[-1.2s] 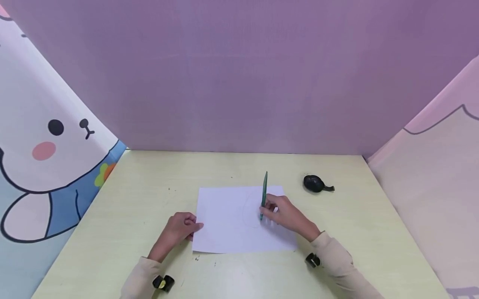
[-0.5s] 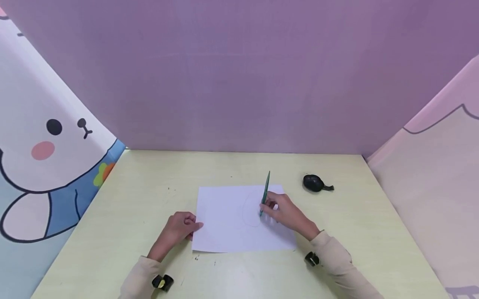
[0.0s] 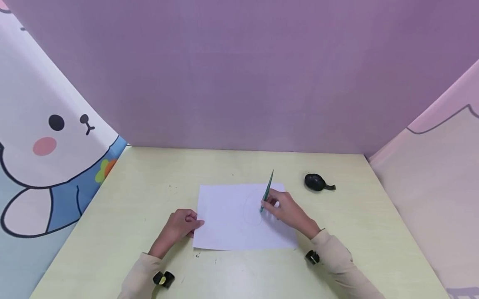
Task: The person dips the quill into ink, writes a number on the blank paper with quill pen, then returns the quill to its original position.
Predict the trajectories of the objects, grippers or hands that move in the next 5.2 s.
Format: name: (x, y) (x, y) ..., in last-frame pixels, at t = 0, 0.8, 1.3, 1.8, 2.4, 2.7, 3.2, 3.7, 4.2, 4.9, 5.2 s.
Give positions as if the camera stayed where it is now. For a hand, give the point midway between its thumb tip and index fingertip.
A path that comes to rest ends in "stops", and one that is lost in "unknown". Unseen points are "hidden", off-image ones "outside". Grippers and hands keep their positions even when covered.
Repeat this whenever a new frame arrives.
right hand: (261, 205) (260, 203) (259, 202) (258, 201) (255, 200) (253, 199) (251, 200) (248, 199) (248, 199) (258, 194) (264, 191)

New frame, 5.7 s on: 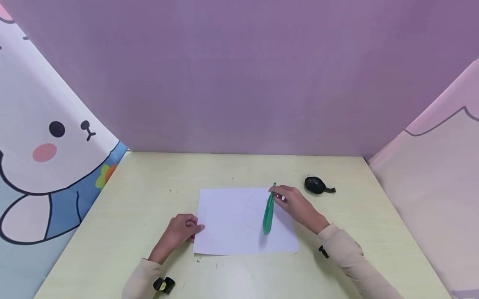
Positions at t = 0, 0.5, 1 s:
green quill pen: (269, 209) (280, 211) (290, 213)
right hand: (270, 196) (279, 197) (288, 198)

